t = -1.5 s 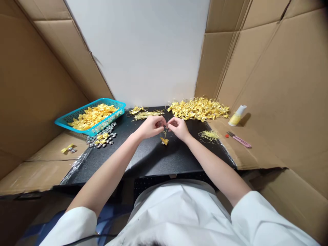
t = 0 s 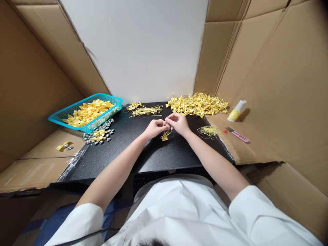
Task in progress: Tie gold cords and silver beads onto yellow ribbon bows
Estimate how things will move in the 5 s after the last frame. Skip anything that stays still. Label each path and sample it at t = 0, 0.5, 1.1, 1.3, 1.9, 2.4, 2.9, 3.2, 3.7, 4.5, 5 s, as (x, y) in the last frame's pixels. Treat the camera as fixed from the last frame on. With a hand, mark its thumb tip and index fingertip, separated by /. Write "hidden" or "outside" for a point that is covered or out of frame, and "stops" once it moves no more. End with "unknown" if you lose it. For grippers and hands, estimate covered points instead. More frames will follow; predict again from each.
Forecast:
thin yellow thread: (169, 131) (169, 125) (173, 121) (174, 121) (173, 129) (166, 132) hidden hidden hidden (166, 132) (167, 131)
left hand: (170, 127)/(166, 129) (168, 131)/(166, 133) (167, 133)/(166, 135) (167, 133)/(166, 135) (167, 134)/(165, 136) (166, 133)/(164, 135) (166, 132)/(163, 127) (165, 132)/(163, 128) (166, 132)/(163, 127) (166, 132)/(164, 129) (166, 135)/(164, 130)
right hand: (164, 120)/(167, 121) (169, 115)/(171, 116) (178, 110)/(179, 111) (181, 108)/(182, 109) (177, 120)/(176, 121) (165, 132)/(166, 133) (165, 131)/(167, 133) (166, 130)/(167, 131) (166, 129)/(167, 131) stops

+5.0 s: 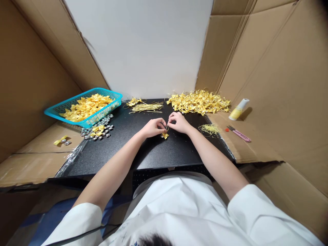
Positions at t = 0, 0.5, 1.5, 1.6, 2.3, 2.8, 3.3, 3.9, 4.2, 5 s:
thin yellow thread: (168, 128) (167, 127) (168, 124) (173, 125) (174, 125) (174, 124) (174, 124) (174, 124) (174, 124) (169, 123)
pink thread snips: (239, 134) (239, 134) (239, 134) (239, 134) (228, 121) (173, 130) (174, 129) (174, 129) (174, 129) (233, 132)
left hand: (166, 132)/(165, 127) (166, 132)/(165, 128) (166, 132)/(164, 129) (165, 130)/(164, 129) (166, 134)/(167, 131) (166, 134)/(168, 129) (166, 134)/(168, 128) (166, 134)/(168, 129) (166, 134)/(168, 129) (167, 129)/(160, 135)
right hand: (167, 124)/(168, 126) (168, 123)/(169, 124) (170, 120)/(170, 121) (184, 120)/(185, 118) (229, 124)/(226, 125) (174, 130)/(177, 134) (175, 128)/(178, 135) (174, 129)/(178, 135) (174, 129)/(178, 136) (228, 129)/(232, 129)

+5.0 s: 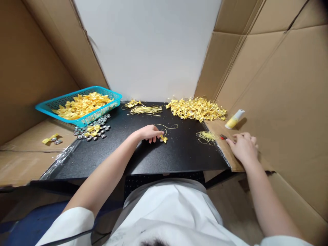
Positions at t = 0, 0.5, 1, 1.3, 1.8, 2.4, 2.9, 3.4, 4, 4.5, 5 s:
yellow ribbon bow with gold cord: (163, 139) (165, 124) (165, 127) (168, 126) (167, 126) (169, 127) (169, 127) (169, 127) (172, 124) (170, 125) (169, 137)
left hand: (166, 133)/(158, 139) (162, 124)/(159, 129) (164, 127)/(161, 132) (164, 127)/(162, 133) (164, 126)/(161, 132) (165, 130)/(163, 135) (166, 128)/(162, 134) (166, 128)/(160, 133) (169, 128)/(169, 128) (163, 125)/(161, 131) (168, 132)/(169, 131)
right hand: (224, 137)/(228, 137) (166, 126)/(169, 132) (167, 130)/(169, 131) (171, 126)/(171, 134) (167, 131)/(169, 132) (169, 129)/(170, 134) (172, 128)/(173, 134) (172, 128)/(174, 135) (172, 128)/(173, 135) (174, 127)/(176, 134) (170, 133)/(175, 139)

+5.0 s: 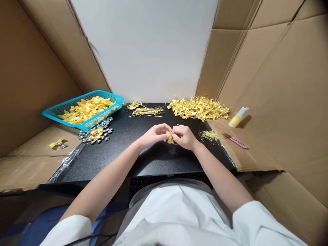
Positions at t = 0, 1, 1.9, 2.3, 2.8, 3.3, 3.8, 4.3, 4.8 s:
yellow ribbon bow with gold cord: (171, 138) (172, 126) stops
left hand: (170, 133)/(171, 132) (171, 129)/(168, 127) (170, 130)/(165, 130) (170, 130)/(165, 131) (169, 129)/(169, 128) (170, 130)/(169, 130) (169, 128)/(167, 130) (169, 128)/(169, 130) (168, 128)/(168, 125)
right hand: (172, 133)/(177, 139) (173, 130)/(174, 132) (173, 130)/(175, 136) (172, 130)/(174, 135) stops

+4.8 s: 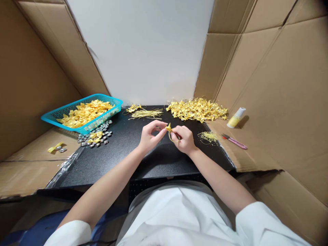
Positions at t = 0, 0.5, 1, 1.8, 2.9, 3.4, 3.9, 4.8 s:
yellow ribbon bow with gold cord: (169, 128) (169, 134) (169, 127) (169, 128) (170, 128) (170, 133) (169, 127) (172, 165)
left hand: (167, 130)/(167, 128) (173, 137)/(166, 139) (170, 130)/(165, 134) (170, 131)/(166, 137) (167, 129)/(166, 136) (167, 131)/(166, 127) (163, 124)/(163, 129) (166, 171)/(165, 170)
right hand: (172, 133)/(171, 137) (172, 132)/(173, 138) (170, 133)/(171, 133) (171, 129)/(170, 130) (177, 131)/(175, 133) (174, 129)/(175, 135) (177, 129)/(177, 134) (173, 170)/(177, 171)

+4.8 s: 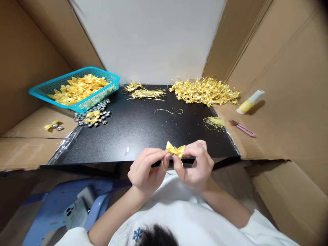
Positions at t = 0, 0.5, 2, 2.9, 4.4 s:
right hand: (176, 155)/(181, 157) (175, 154)/(177, 160) (179, 160)/(178, 168) (176, 161)/(179, 167) (175, 157)/(175, 151)

